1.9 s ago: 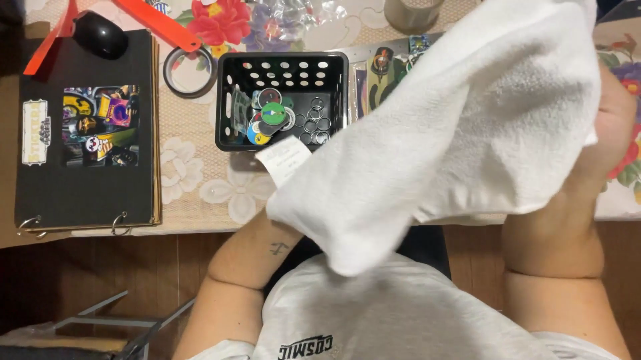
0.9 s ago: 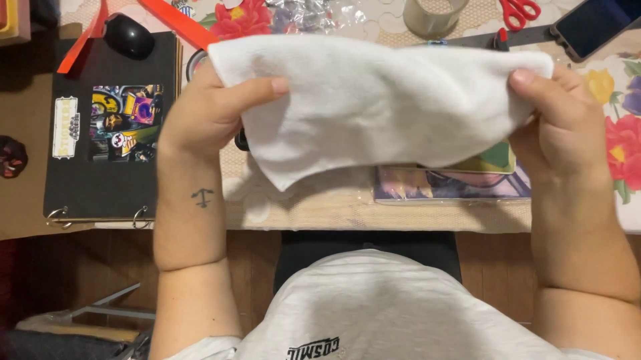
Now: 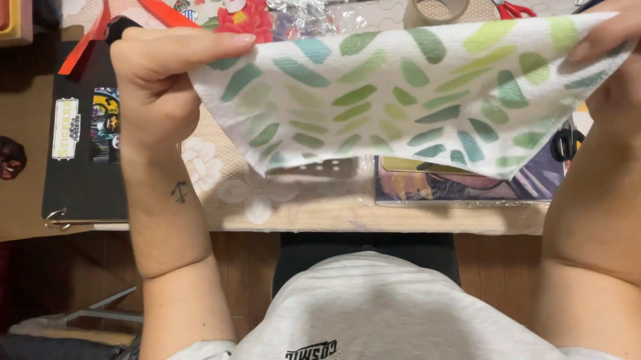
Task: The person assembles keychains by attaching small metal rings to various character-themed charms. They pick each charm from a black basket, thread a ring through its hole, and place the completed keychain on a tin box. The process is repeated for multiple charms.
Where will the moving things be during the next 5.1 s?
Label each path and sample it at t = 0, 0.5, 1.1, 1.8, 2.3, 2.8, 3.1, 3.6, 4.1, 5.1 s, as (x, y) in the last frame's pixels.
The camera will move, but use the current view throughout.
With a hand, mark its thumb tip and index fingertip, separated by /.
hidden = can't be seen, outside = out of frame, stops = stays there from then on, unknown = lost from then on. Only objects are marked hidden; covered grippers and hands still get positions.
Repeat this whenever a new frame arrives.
white cloth with green leaf print: (401, 95) (412, 83) (419, 168) (413, 112) (556, 128) (619, 135) stops
black dog-tag charm: hidden hidden (405, 70) (405, 70) (405, 70) (405, 70) (399, 78) (418, 87) (445, 42) (458, 40)
metal split ring: hidden hidden hidden hidden hidden hidden hidden (432, 55) (455, 29) (492, 46)
left hand: (211, 63)/(247, 46) (193, 115)/(216, 103) (365, 119)/(385, 105) (379, 108)/(339, 107) (412, 134)/(415, 122) (343, 165)/(329, 145) (318, 147)/(327, 144) (393, 93)/(395, 47) (431, 107)/(442, 1) (422, 101)/(443, 15)
right hand: (600, 39)/(578, 62) (577, 45)/(585, 26) outside/(589, 5) (423, 147)/(464, 98) unknown

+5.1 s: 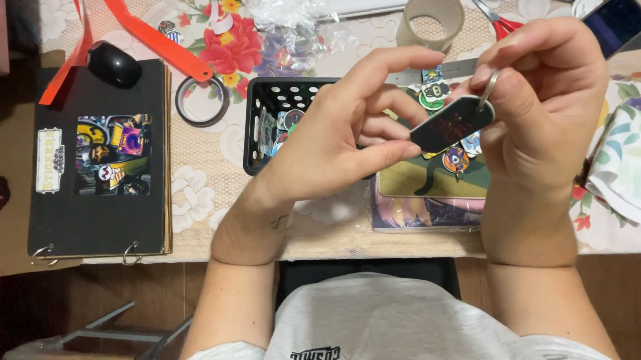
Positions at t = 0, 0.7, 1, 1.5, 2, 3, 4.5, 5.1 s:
black dog-tag charm: (452, 124) (441, 131) (416, 129) (418, 138) (427, 143) (444, 134) (429, 130) (422, 130)
metal split ring: (488, 89) (457, 81) (450, 89) (449, 119) (446, 116) (440, 111) hidden (434, 104)
left hand: (416, 147)/(435, 62) (432, 172)/(442, 68) (436, 180)/(426, 77) (405, 132)/(429, 113) (451, 164)/(448, 116) (422, 127)/(431, 102) (412, 118)/(409, 111) (413, 134)/(416, 109)
right hand: (495, 70)/(506, 51) (455, 71)/(470, 63) (446, 79)/(472, 69) (454, 128)/(480, 122) (465, 97)/(458, 96) (448, 84)/(476, 69) (439, 109)/(442, 120) (431, 90)/(419, 80)

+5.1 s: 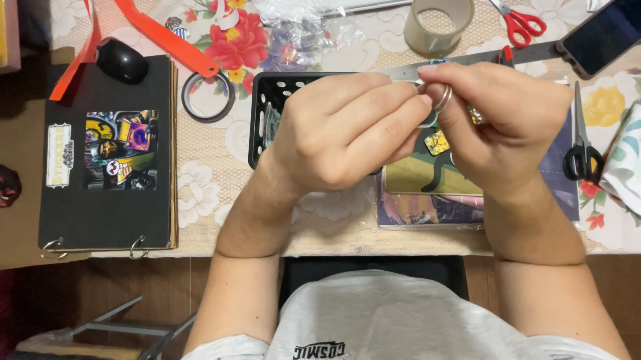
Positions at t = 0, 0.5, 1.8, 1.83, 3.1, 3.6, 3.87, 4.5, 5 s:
black dog-tag charm: (428, 117) (436, 117) (413, 104) (413, 106) (305, 125) hidden hidden hidden hidden
round green cartoon charm: (438, 94) (438, 94) (438, 94) (438, 94) (438, 94) (438, 94) (438, 94) (448, 97) (440, 138)
metal split ring: (441, 97) (446, 99) (420, 97) (421, 100) hidden hidden hidden hidden hidden
left hand: (419, 126)/(422, 100) (424, 115)/(435, 103) (402, 95)/(404, 93) (402, 96)/(403, 97) (280, 121)/(289, 126) (285, 113)/(297, 119) (278, 115)/(293, 114) (329, 124)/(357, 94) (381, 129)/(397, 105)
right hand: (438, 83)/(426, 73) (432, 100)/(418, 85) (434, 82)/(426, 58) (430, 84)/(438, 51) (365, 119)/(363, 125) (364, 105)/(364, 100) (463, 86)/(458, 67) (462, 90)/(467, 88) (432, 102)/(447, 97)

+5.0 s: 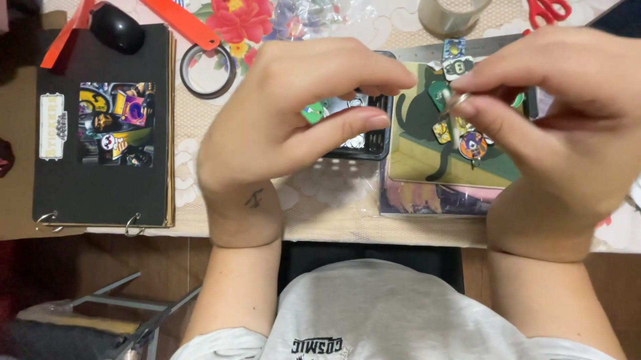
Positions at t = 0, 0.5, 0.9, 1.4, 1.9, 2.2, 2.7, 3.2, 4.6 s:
round green cartoon charm: (454, 125) (428, 113) (434, 112) (432, 111) (420, 120) (451, 122) hidden hidden (444, 97)
metal split ring: (456, 101) (455, 95) (476, 71) (456, 73) (461, 91) (478, 94) (469, 99) stops
left hand: (392, 110)/(411, 85) (426, 147)/(444, 98) (427, 118)/(452, 33) (424, 111)/(427, 84) (456, 138)/(449, 90) (443, 122)/(459, 90) (464, 101)/(447, 95) (444, 101)/(440, 97) (435, 114)/(445, 97)
right hand: (446, 85)/(464, 80) (437, 109)/(493, 80) (494, 63)/(486, 42) (456, 75)/(468, 49) (446, 81)/(475, 73) (463, 78)/(504, 76) (465, 61)/(493, 85) (491, 57)/(481, 97) (481, 78)/(486, 72)

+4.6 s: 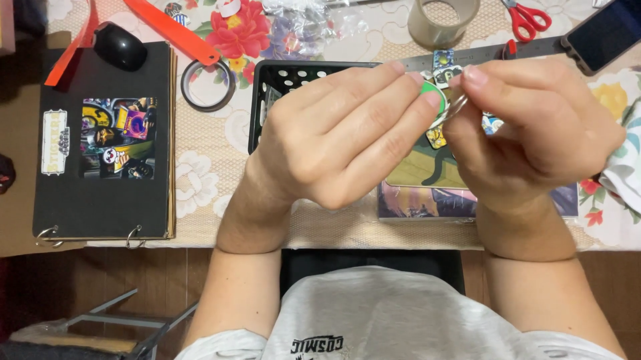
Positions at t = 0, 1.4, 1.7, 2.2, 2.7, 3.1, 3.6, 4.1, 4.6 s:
round green cartoon charm: (431, 102) (425, 92) (419, 85) (417, 75) hidden hidden hidden hidden (301, 112)
metal split ring: (454, 107) (467, 102) (462, 94) hidden hidden hidden hidden hidden hidden
left hand: (422, 116)/(431, 100) (428, 130)/(443, 101) (427, 113)/(434, 94) (401, 90)/(412, 75) (293, 88)/(308, 97) (294, 83)/(306, 86) (286, 85)/(299, 85) (336, 89)/(309, 70) (449, 125)/(453, 33)
right hand: (464, 85)/(468, 78) (470, 88)/(449, 101) (474, 79)/(462, 71) (427, 87)/(427, 107) (357, 95)/(361, 108) (372, 72)/(386, 75) (469, 77)/(465, 76) (456, 62)/(451, 60) (496, 66)/(514, 57)

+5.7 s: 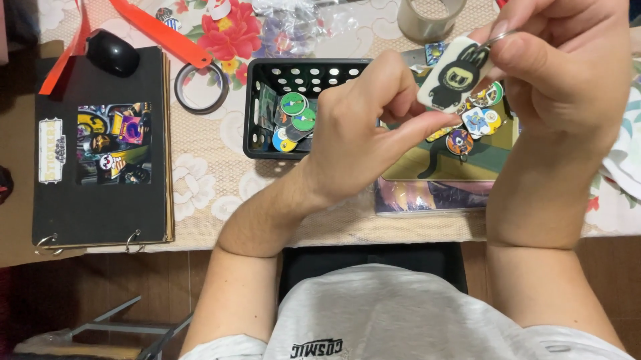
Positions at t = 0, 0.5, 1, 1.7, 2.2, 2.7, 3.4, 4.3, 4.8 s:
white rectangular charm with black bunny figure: (454, 75) (468, 70) (448, 58) (429, 76) (425, 84) (437, 77) (436, 90) (432, 70) (421, 77)
metal split ring: (494, 39) (506, 29) (458, 36) (457, 47) (444, 57) (450, 59) (451, 68) (447, 58) (442, 65)
left hand: (455, 115)/(391, 115) (456, 115)/(422, 94) (419, 67)/(434, 77) (411, 65)/(412, 70) (451, 89)/(443, 42) (426, 84)/(435, 48) (424, 95)/(435, 68) (391, 79)/(423, 61) (409, 94)/(416, 64)
right hand: (494, 42)/(498, 34) (509, 32)/(495, 32) (537, 16)/(481, 22) (469, 66)/(454, 31) (439, 65)/(469, 52) (451, 45)/(468, 48) (452, 43)/(471, 61) (450, 42)/(460, 42) (452, 49)/(434, 40)

